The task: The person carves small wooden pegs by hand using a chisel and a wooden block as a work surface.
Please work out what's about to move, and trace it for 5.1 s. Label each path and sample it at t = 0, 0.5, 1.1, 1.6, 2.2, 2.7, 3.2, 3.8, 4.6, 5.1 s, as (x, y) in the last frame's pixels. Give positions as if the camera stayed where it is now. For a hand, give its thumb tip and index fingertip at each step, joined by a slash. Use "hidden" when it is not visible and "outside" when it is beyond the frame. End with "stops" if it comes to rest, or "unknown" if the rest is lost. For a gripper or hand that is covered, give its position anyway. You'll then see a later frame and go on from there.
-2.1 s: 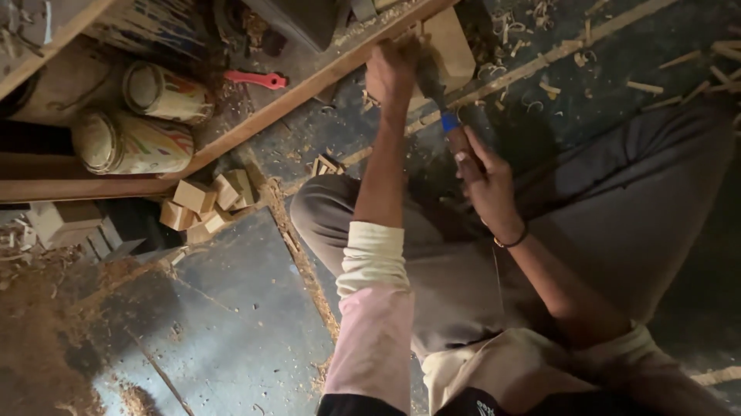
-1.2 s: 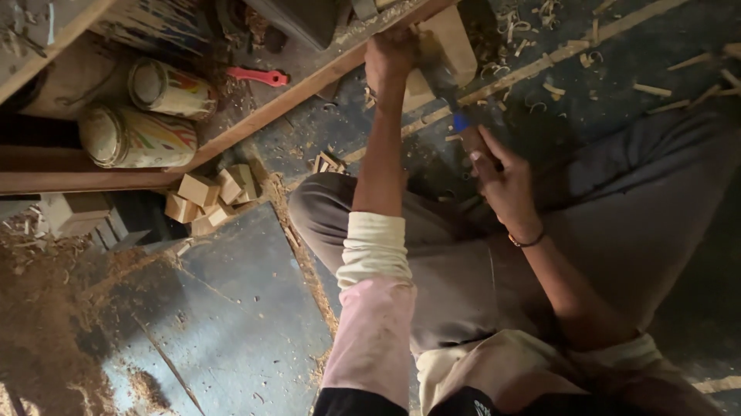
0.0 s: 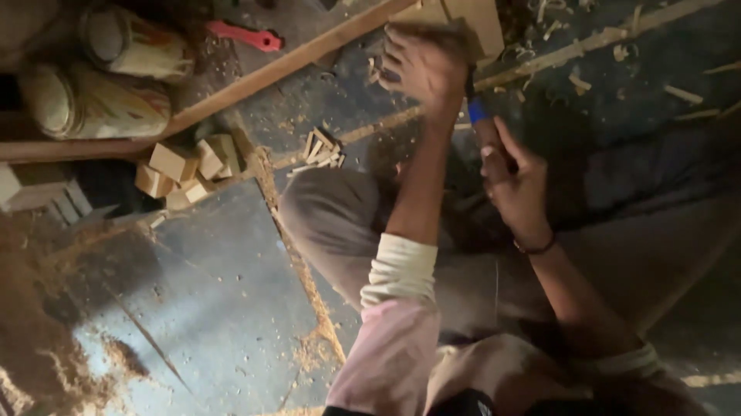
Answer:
chisel with blue-collared wooden handle: (477, 112) (484, 79) (492, 102) (490, 109) (499, 105) (501, 109) (491, 101) (474, 90) (470, 88) (485, 92)
small wooden peg: (445, 14) hidden hidden hidden hidden hidden outside (570, 101) (566, 126) (428, 26)
left hand: (427, 27)/(386, 24) (416, 10)/(382, 13) (441, 21)/(435, 12) outside outside (519, 8)/outside outside (530, 126)/(570, 108) (560, 126)/(581, 91) (430, 33)/(417, 23)
right hand: (488, 144)/(493, 115) (493, 121)/(503, 86) (506, 143)/(513, 110) (498, 150)/(512, 118) (499, 146)/(518, 109) (500, 146)/(517, 110) (496, 142)/(507, 109) (480, 141)/(486, 127) (482, 137)/(487, 113) (494, 131)/(503, 102)

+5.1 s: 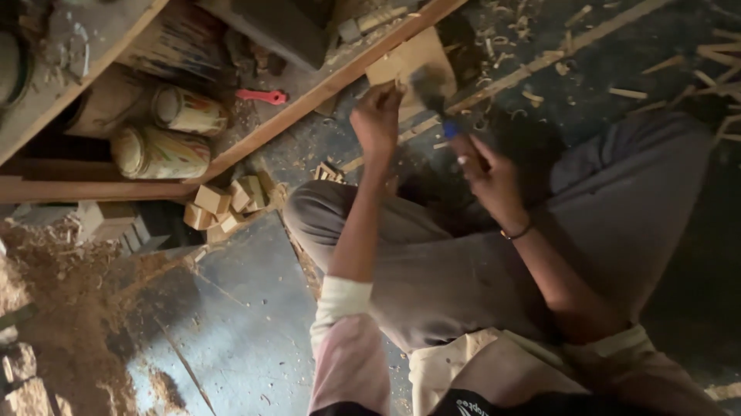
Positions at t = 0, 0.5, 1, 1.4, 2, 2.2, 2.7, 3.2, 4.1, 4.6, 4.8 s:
chisel with blue-collared wooden handle: (450, 129) (457, 124) (456, 125) (458, 126) (444, 127) (443, 123) (447, 123) (474, 120) (514, 84) (450, 130) (462, 122)
small wooden peg: (397, 86) (400, 49) (401, 51) (402, 52) (407, 53) (409, 49) (407, 52) (404, 55) (442, 144) (606, 73) hidden
left hand: (398, 90)/(389, 84) (401, 52)/(388, 54) (401, 42)/(395, 45) (390, 52)/(387, 59) (405, 79)/(375, 80) (413, 81)/(376, 78) (416, 87)/(384, 84) (423, 71)/(398, 66) (436, 152)/(441, 142) (590, 85)/(590, 85) (638, 88)/(650, 62)
right hand: (461, 158)/(468, 136) (465, 155)/(470, 130) (466, 156)/(474, 131) (466, 157)/(471, 132) (454, 161)/(458, 133) (454, 156)/(457, 129) (452, 140)/(453, 116) (481, 155)/(488, 127) (509, 113)/(522, 83) (466, 165)/(471, 146) (468, 164)/(477, 138)

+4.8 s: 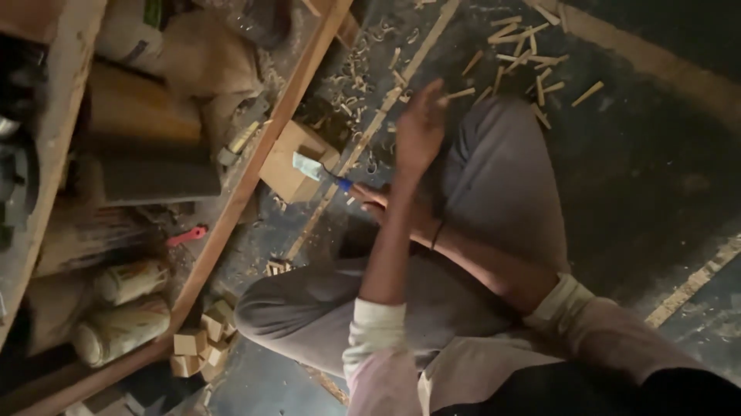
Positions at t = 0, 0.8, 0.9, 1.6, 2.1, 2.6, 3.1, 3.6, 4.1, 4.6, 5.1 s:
small wooden peg: (351, 388) (351, 388) (351, 388) (339, 373) hidden hidden hidden (281, 177) (282, 165) (276, 157) (284, 145)
left hand: (441, 101)/(436, 81) (322, 339)/(312, 333) (316, 340)/(309, 332) (352, 369)/(324, 369) (364, 358)/(338, 357) (295, 379)/(290, 371) (283, 219)/(268, 209) (269, 194)/(262, 189) (284, 170)/(283, 171) (282, 165)/(280, 165) (281, 148)/(269, 153)

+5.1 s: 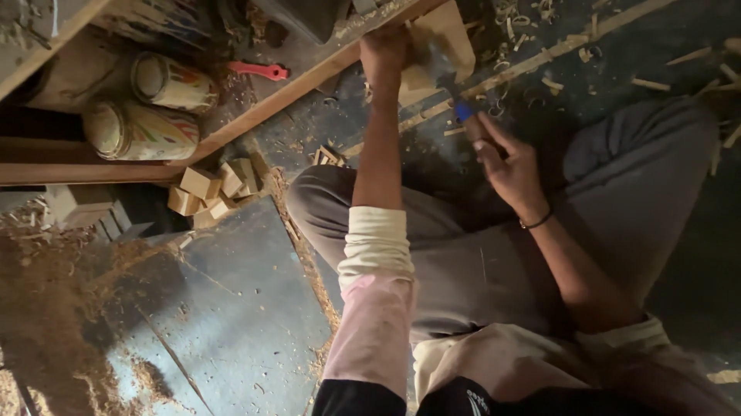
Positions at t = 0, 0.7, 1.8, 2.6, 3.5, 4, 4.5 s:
chisel with blue-collared wooden handle: (462, 111) (451, 109) (503, 91) (484, 99) (465, 113) (453, 116) (441, 99)
small wooden peg: (408, 27) (417, 37) (409, 34) (409, 31) (415, 28) (414, 45) hidden
left hand: (404, 27)/(385, 26) (430, 65)/(382, 60) (418, 42)/(408, 45) (415, 38)/(405, 43) (415, 34)/(402, 44) (424, 60)/(383, 65) (420, 57)/(382, 63)
right hand: (478, 143)/(482, 114) (462, 139)/(465, 113) (514, 122)/(520, 98) (500, 128)/(502, 106) (482, 144)/(482, 118) (465, 146)/(465, 122) (452, 124)/(452, 97)

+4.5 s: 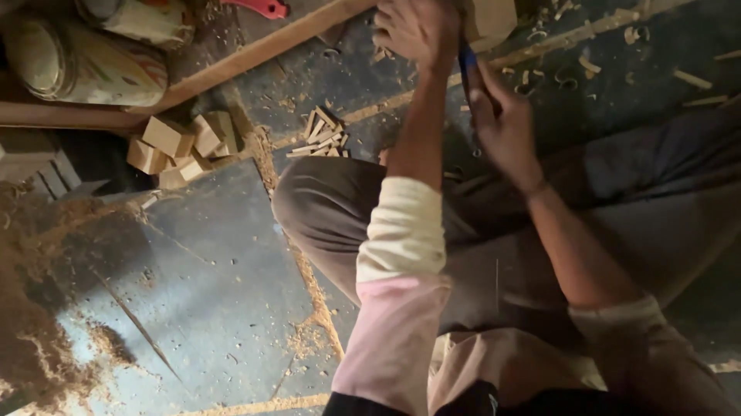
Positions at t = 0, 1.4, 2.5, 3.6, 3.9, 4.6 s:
chisel with blue-collared wooden handle: (467, 60) (468, 58) (537, 42) (516, 48) (516, 56) (503, 78)
small wooden peg: hidden (494, 65) (633, 129) (508, 15) outside outside
left hand: outside (488, 77)/(488, 55) (623, 136)/(648, 115) (505, 20)/(506, 8) (418, 5)/(414, 2) outside
right hand: (475, 93)/(480, 59) (486, 93)/(475, 65) (538, 93)/(541, 87) (523, 96)/(523, 70) (521, 96)/(534, 68) (518, 115)/(523, 84)

